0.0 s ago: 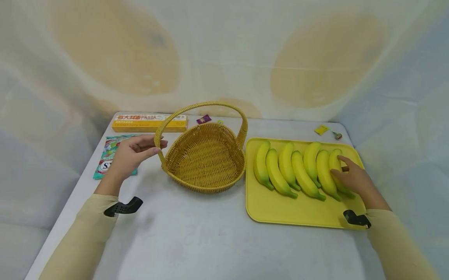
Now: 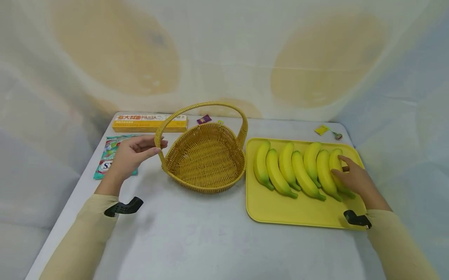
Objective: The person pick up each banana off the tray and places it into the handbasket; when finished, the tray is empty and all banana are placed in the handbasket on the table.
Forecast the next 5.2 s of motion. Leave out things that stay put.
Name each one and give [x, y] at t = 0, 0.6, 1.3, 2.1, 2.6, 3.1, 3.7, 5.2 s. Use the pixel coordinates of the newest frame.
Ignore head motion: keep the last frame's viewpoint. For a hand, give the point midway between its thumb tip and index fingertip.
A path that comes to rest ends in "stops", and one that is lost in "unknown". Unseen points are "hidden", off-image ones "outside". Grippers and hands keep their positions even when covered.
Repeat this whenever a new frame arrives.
yellow banana: [337, 171] [329, 167] [292, 168] [246, 166] [216, 161] [196, 168] [189, 170] [191, 169]
right hand: [337, 161] [329, 157] [294, 162] [244, 158] [208, 150] [191, 157] [188, 162] [248, 160]

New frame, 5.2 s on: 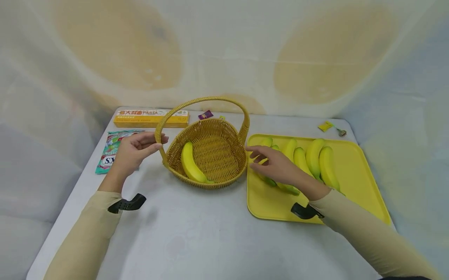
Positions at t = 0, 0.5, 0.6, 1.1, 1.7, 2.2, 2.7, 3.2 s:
yellow banana: [328, 170] [328, 170] [328, 170] [326, 170] [315, 166] [275, 164] [239, 166] [219, 152]
right hand: [249, 157] [302, 156] [310, 157] [325, 164] [317, 159] [285, 163] [239, 159] [214, 142]

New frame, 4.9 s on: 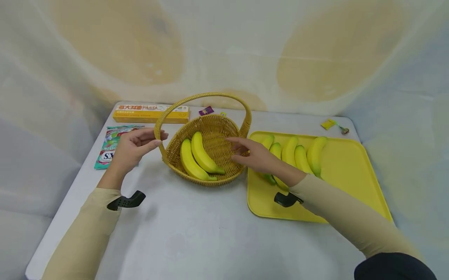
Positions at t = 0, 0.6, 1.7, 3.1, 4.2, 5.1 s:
yellow banana: [314, 156] [314, 156] [311, 157] [222, 148] [212, 150] [214, 148]
right hand: [230, 148] [303, 147] [311, 151] [217, 140] [212, 146] [270, 152]

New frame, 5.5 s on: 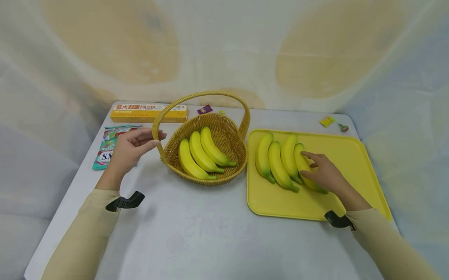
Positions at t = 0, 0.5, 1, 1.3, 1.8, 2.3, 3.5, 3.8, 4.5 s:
yellow banana: [304, 168] [305, 164] [286, 161] [267, 162] [229, 154] [199, 154] [187, 159] stops
right hand: [301, 162] [303, 160] [286, 157] [267, 159] [225, 145] [194, 145] [201, 153] [233, 153] [287, 152]

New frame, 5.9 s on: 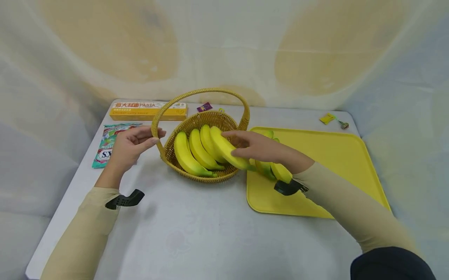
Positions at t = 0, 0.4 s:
yellow banana: [227, 151] [202, 149]
right hand: [226, 144] [201, 141]

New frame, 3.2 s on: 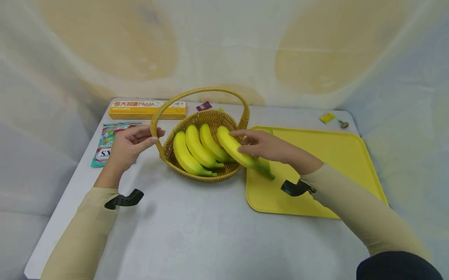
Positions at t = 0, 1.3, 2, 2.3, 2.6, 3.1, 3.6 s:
yellow banana: [234, 149] [211, 143] stops
yellow banana: [265, 166] [265, 166] [262, 153] [267, 150] [272, 155] [272, 154] [233, 141]
right hand: [234, 142] [227, 141] [260, 152] [267, 153] [271, 154] [273, 151] [234, 137]

